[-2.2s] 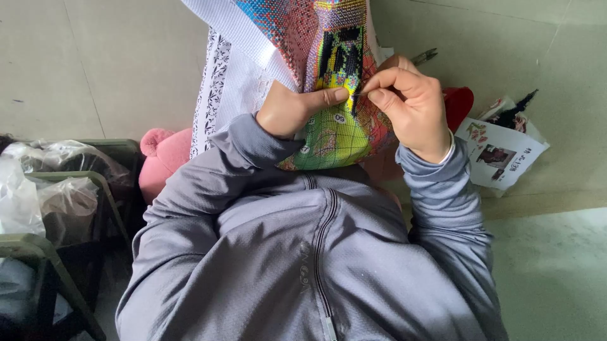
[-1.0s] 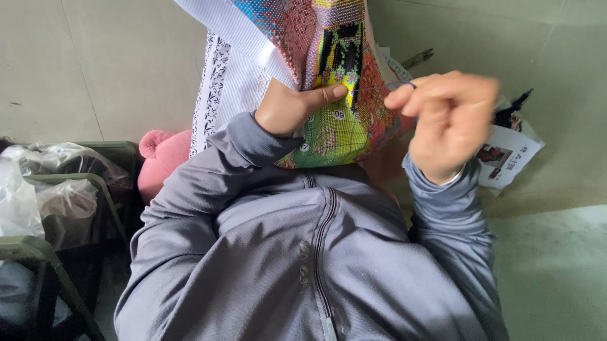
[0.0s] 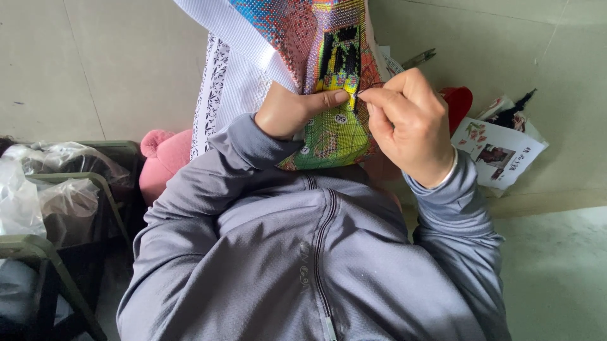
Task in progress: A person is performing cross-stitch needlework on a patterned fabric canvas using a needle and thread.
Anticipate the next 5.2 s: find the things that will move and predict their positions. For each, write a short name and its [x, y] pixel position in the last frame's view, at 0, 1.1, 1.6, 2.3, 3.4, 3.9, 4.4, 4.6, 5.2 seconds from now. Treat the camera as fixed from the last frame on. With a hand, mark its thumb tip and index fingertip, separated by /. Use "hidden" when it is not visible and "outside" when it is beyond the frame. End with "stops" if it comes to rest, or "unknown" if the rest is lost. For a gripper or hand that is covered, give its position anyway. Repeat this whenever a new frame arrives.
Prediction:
colorful cross-stitch canvas: [305, 72] [309, 72] [305, 67] [307, 68] [293, 78] [294, 80] [297, 81] stops
needle with dark thread: [358, 95] [343, 94] [396, 88] [325, 111] [347, 90] [349, 92] [354, 100] [353, 95] [354, 95]
left hand: [344, 96]/[336, 55] [347, 95]/[335, 49] [341, 96]/[341, 71] [318, 85]/[318, 63] [333, 94]/[328, 63] [334, 96]/[332, 67] stops
right hand: [375, 101]/[366, 94] [354, 94]/[347, 89] [433, 81]/[438, 77] [351, 113]/[350, 111] [364, 96]/[353, 88] [372, 100]/[357, 92] [366, 101]/[362, 99] [365, 95]/[361, 93] [365, 95]/[361, 93]

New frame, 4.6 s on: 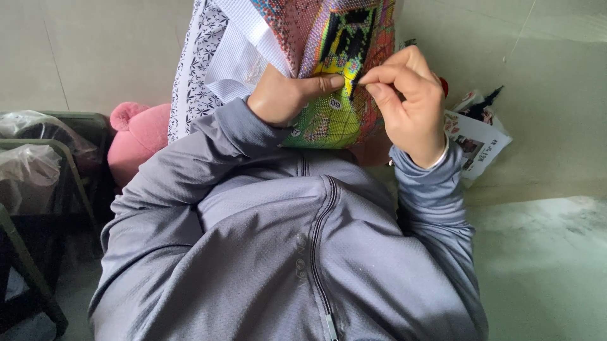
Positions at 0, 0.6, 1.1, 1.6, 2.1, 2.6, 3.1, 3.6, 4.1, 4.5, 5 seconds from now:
needle with dark thread: [357, 82] [355, 83] [343, 84] [355, 137] [355, 82] [353, 82] [354, 81] [354, 81] [354, 82] [350, 82] [389, 94]
left hand: [340, 83]/[339, 48] [340, 84]/[338, 50] [344, 89]/[331, 31] [339, 79]/[332, 35] [340, 80]/[334, 41] [340, 85]/[331, 33] [339, 81]/[336, 46] [338, 83]/[336, 46] [337, 85]/[335, 46] [341, 83]/[333, 35] [334, 81]/[331, 45]
right hand: [369, 83]/[365, 81] [366, 84]/[362, 82] [344, 85]/[343, 81] [371, 129]/[374, 139] [369, 90]/[362, 79] [372, 92]/[361, 80] [367, 81]/[363, 80] [362, 82]/[363, 78] [362, 82]/[362, 81] [354, 86]/[361, 71] [422, 94]/[430, 89]

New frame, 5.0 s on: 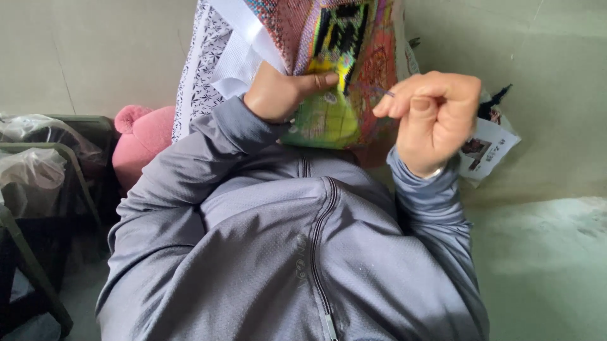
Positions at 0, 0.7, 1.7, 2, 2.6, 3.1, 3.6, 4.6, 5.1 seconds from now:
needle with dark thread: [387, 94] [328, 82] [386, 65] [364, 73] [351, 68] [353, 70] [354, 72] [346, 72] [361, 114]
left hand: [333, 81]/[330, 45] [305, 56]/[312, 34] [335, 71]/[330, 32] [335, 71]/[331, 37] [336, 73]/[333, 38] [338, 75]/[334, 39] [338, 75]/[336, 42] [340, 79]/[335, 39] [336, 77]/[329, 35]
right hand: [420, 93]/[429, 88] [353, 74]/[349, 72] [439, 54]/[436, 52] [373, 73]/[372, 69] [368, 78]/[357, 68] [370, 82]/[360, 69] [368, 73]/[361, 70] [356, 73]/[350, 70] [380, 104]/[380, 104]

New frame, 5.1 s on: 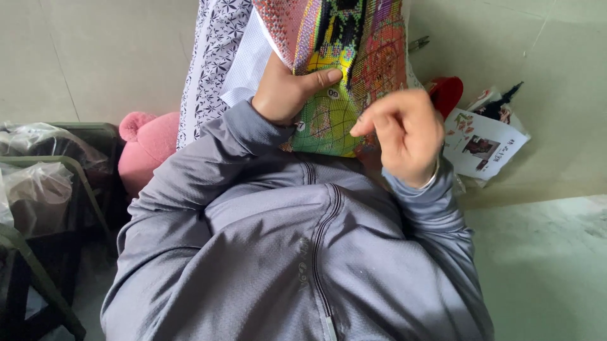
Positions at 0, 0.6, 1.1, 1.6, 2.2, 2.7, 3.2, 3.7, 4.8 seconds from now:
needle with dark thread: [360, 117] [351, 77] [352, 79] [353, 80] [349, 81] [387, 80] [357, 88] [353, 81] [352, 81]
left hand: [336, 79]/[328, 37] [337, 81]/[331, 40] [338, 81]/[332, 41] [337, 83]/[334, 45] [338, 84]/[336, 46] [335, 81]/[329, 44] [337, 84]/[334, 44] stops
right hand: [380, 107]/[380, 107] [369, 86]/[358, 77] [366, 81]/[361, 78] [368, 82]/[359, 80] [353, 86]/[356, 68] [423, 65]/[423, 61] [369, 89]/[364, 85] [371, 89]/[360, 80] [356, 81]/[364, 73]

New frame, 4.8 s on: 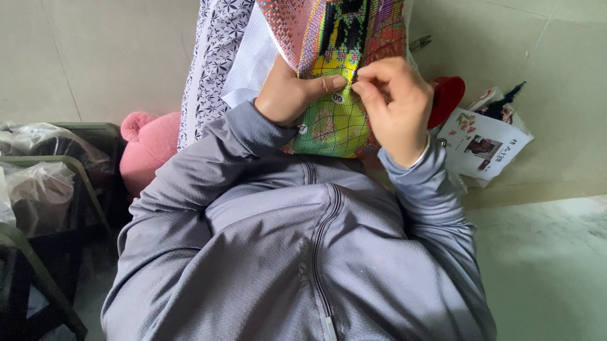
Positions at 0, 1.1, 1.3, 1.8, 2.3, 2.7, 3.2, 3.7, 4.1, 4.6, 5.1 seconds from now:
needle with dark thread: [352, 82] [353, 84] [353, 84] [355, 86] [355, 86] [340, 89] [377, 85] [354, 87] stops
right hand: [356, 82]/[365, 74] [368, 90]/[360, 83] [370, 94]/[360, 84] [369, 88]/[364, 84] [368, 89]/[361, 87] [352, 88]/[346, 83] [383, 85]/[387, 88] [371, 93]/[361, 85] [369, 93]/[360, 87] [368, 88]/[362, 89] [356, 87]/[365, 81]

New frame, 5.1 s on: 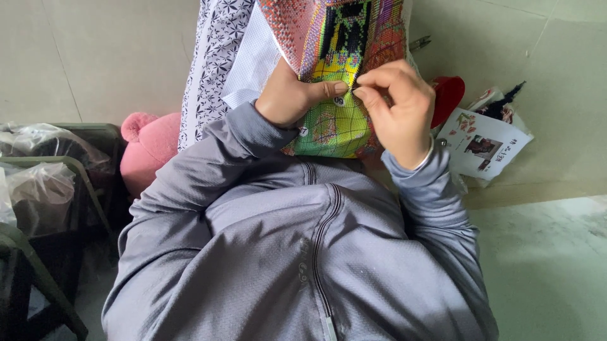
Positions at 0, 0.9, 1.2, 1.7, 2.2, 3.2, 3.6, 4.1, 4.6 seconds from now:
needle with dark thread: [354, 88] [393, 90] [360, 94] [354, 90] stops
right hand: [356, 87]/[365, 80] [427, 71]/[430, 69] [366, 94]/[366, 92] [371, 97]/[362, 87] [367, 93]/[363, 88] [366, 87]/[362, 87] [366, 89]/[361, 91] stops

